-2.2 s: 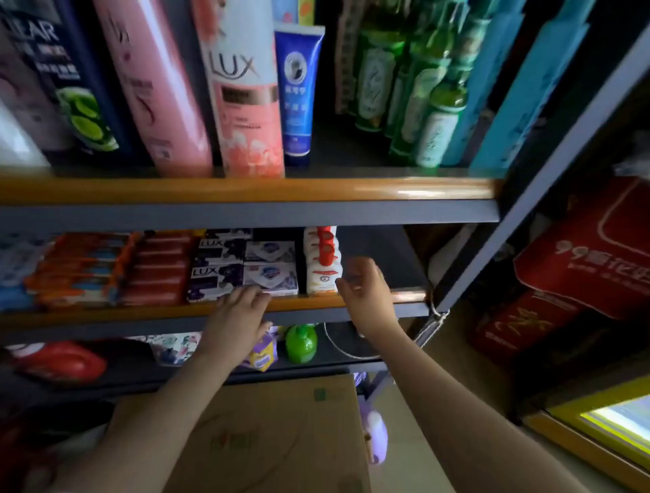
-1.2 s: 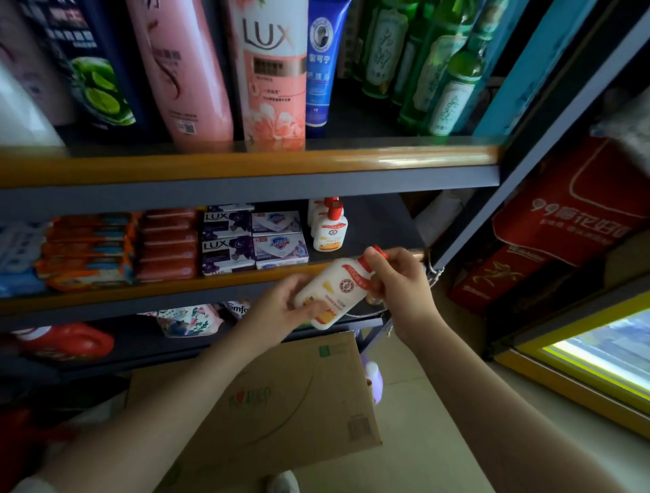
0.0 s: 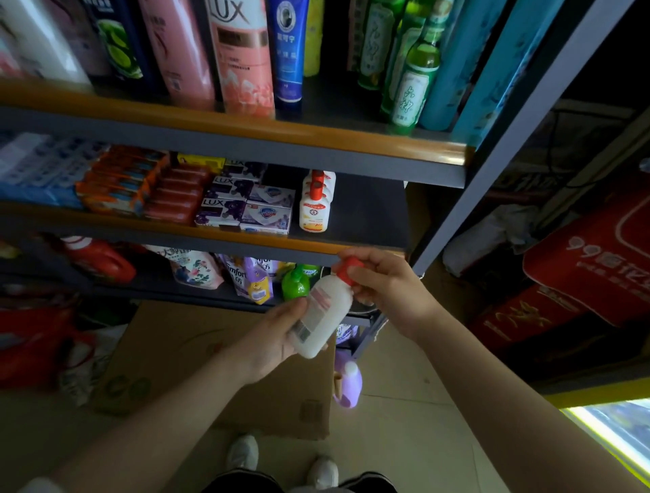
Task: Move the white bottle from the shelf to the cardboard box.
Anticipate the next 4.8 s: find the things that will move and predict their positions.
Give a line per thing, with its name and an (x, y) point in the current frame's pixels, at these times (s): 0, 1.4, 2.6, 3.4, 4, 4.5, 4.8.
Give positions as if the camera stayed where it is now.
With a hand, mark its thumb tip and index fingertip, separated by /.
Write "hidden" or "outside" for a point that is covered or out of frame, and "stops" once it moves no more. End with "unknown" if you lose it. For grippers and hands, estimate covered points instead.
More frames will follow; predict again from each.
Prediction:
white bottle with red cap: (323, 311) (289, 334) stops
white bottle with red cap: (314, 211) (314, 211) (311, 213) (292, 279) (286, 310) (295, 329) (298, 341)
left hand: (308, 302)/(329, 308) (251, 326)/(256, 326) (250, 269)/(253, 263) (280, 277)/(288, 273) (291, 323)/(302, 297) (290, 317)/(304, 336) (294, 329)/(298, 339)
right hand: (345, 271)/(337, 258) (294, 333)/(300, 328) (309, 192)/(325, 189) (304, 246)/(308, 249) (277, 307)/(288, 293) (313, 301)/(309, 306) (306, 316)/(301, 318)

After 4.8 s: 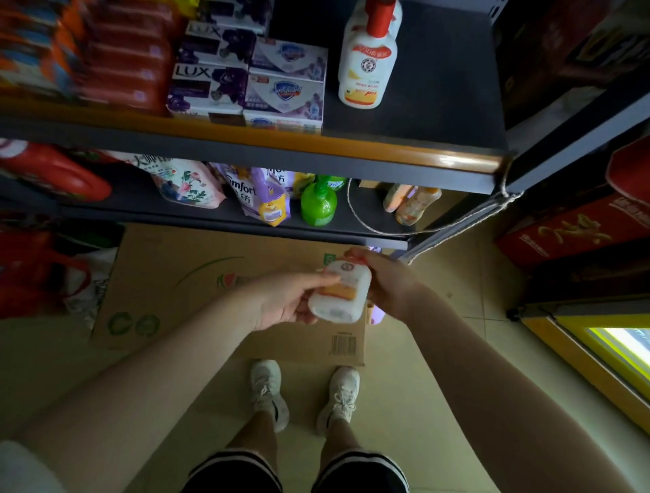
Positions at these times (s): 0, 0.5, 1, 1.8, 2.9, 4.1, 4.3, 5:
white bottle with red cap: (342, 289) (326, 298) stops
white bottle with red cap: (368, 63) (368, 63) (368, 63) (363, 67) (348, 234) (345, 319) (333, 320) (326, 316)
left hand: (343, 279)/(344, 289) (291, 291)/(295, 287) (282, 249)/(289, 238) (264, 163)/(279, 114) (345, 222)/(350, 222) (320, 314)/(320, 309) (302, 309)/(304, 305) (285, 230)/(290, 217)
right hand: (350, 253)/(342, 256) (333, 297)/(326, 289) (330, 282)/(330, 261) (369, 18)/(393, 8) (377, 189)/(368, 185) (347, 312)/(348, 299) (338, 321)/(332, 315) (341, 262)/(341, 252)

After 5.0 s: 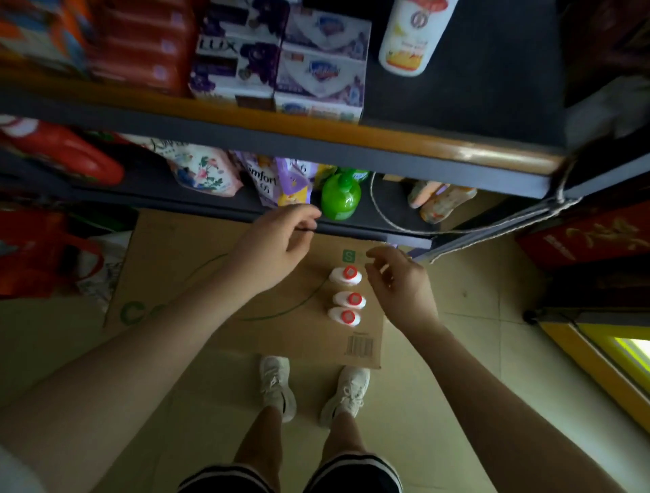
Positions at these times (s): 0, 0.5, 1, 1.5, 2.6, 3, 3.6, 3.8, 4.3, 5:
white bottle with red cap: (415, 31) (415, 31) (416, 41) (435, 128) (408, 258) (414, 283) (392, 250) (367, 258) (353, 261) (353, 261)
left hand: (313, 231)/(318, 216) (312, 161)/(319, 87) (310, 169)/(320, 95) (370, 138)/(365, 87) (409, 293)/(418, 261) (448, 272)/(424, 290) (326, 260)/(328, 230) (320, 231)/(327, 195) (313, 187)/(322, 147) (315, 151)/(330, 95)
right hand: (369, 266)/(369, 255) (425, 70)/(431, 47) (405, 34)/(437, 20) (435, 119)/(430, 126) (420, 229)/(427, 217) (421, 244)/(412, 252) (396, 248)/(397, 237) (378, 254)/(374, 241) (364, 240)/(365, 232) (419, 36)/(444, 24)

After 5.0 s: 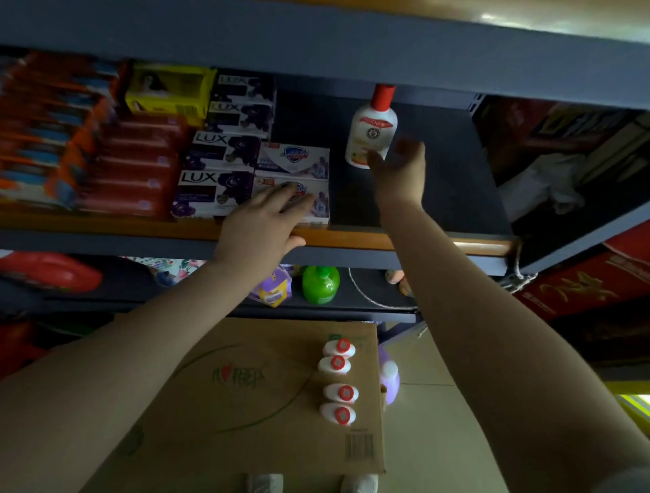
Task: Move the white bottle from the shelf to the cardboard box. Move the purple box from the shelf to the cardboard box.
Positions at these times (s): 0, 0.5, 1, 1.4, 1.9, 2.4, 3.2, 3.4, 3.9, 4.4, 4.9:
white bottle with red cap: (372, 132) (369, 146) (389, 265) (375, 308) (382, 355) (370, 379) (356, 440) (349, 440) (340, 440) stops
light purple Safeguard soap box: (297, 198) (297, 198) (297, 198) (297, 198) (297, 198) (297, 198) (297, 198) (297, 198) (297, 198) (297, 198) (318, 199)
left hand: (291, 252)/(300, 205) (295, 248)/(300, 203) (383, 267)/(369, 264) (357, 330)/(355, 296) (368, 356)/(378, 347) (385, 366)/(390, 401) (310, 416)/(318, 411) (290, 420)/(300, 417) (270, 405)/(282, 398) (225, 275)/(231, 216) (231, 268)/(238, 211)
right hand: (370, 155)/(389, 145) (358, 157)/(370, 153) (390, 271)/(371, 266) (416, 297)/(401, 283) (416, 302)/(404, 293) (391, 334)/(390, 347) (361, 449)/(356, 430) (358, 449)/(353, 427) (344, 419)/(345, 392) (281, 238)/(283, 194) (317, 223)/(325, 196)

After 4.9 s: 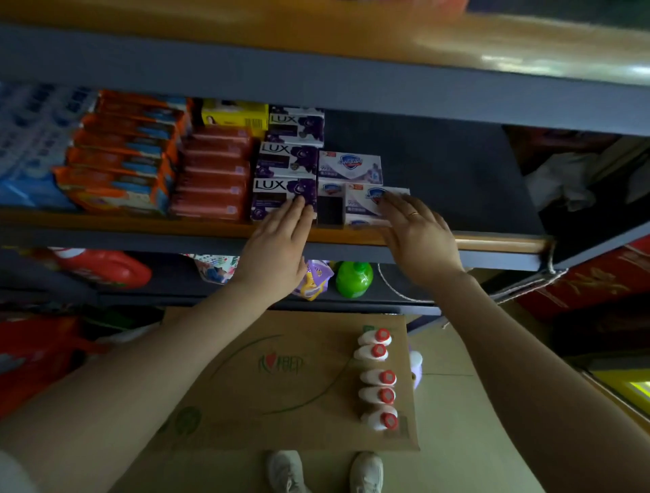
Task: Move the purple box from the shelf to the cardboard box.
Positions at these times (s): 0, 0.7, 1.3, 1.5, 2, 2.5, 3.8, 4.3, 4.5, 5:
light purple Safeguard soap box: (374, 202) (383, 196) (410, 286) (415, 310) (414, 349) (335, 354) (333, 345) stops
light purple Safeguard soap box: (349, 169) (349, 169) (349, 169) (349, 169) (349, 169) (349, 169) (349, 169) (360, 169) (381, 210) (354, 275)
left hand: (295, 264)/(302, 214) (329, 238)/(324, 209) (415, 273)/(403, 268) (416, 308)/(398, 281) (396, 343)/(405, 320) (318, 336)/(311, 341) (303, 239)/(291, 198) (292, 254)/(289, 204) (334, 221)/(318, 193) (336, 285)/(337, 249)
right hand: (377, 224)/(379, 200) (389, 223)/(399, 175) (406, 319)/(426, 269) (427, 334)/(433, 276) (435, 370)/(440, 346) (391, 336)/(390, 335) (362, 193)/(370, 169) (363, 193)/(387, 150) (376, 232)/(405, 188) (364, 298)/(376, 260)

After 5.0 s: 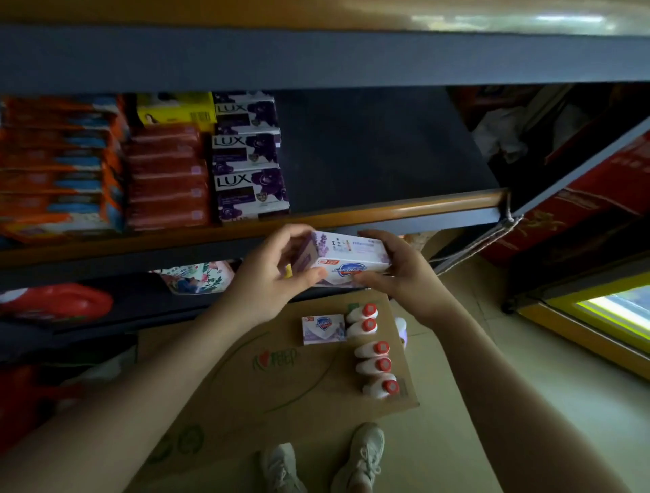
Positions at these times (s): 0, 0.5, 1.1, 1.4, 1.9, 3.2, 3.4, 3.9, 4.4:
light purple Safeguard soap box: (342, 258) (342, 280) (363, 299) (343, 318) (328, 321) (326, 327) stops
dark purple LUX soap box: (251, 193) (251, 193) (251, 193) (251, 193) (251, 193) (252, 190) (287, 188) (292, 174) (306, 236)
left hand: (326, 271)/(321, 235) (322, 301)/(321, 265) (336, 290)/(338, 284) (325, 283)/(334, 320) (312, 337)/(311, 296) (220, 249)/(203, 189) (224, 251)/(210, 195) (242, 238)/(218, 186) (272, 223)/(277, 223)
right hand: (354, 278)/(357, 239) (350, 303)/(358, 259) (389, 275)/(373, 293) (371, 286)/(357, 329) (329, 343)/(327, 296) (254, 217)/(251, 181) (291, 202)/(283, 176) (303, 205)/(301, 150) (307, 272)/(305, 203)

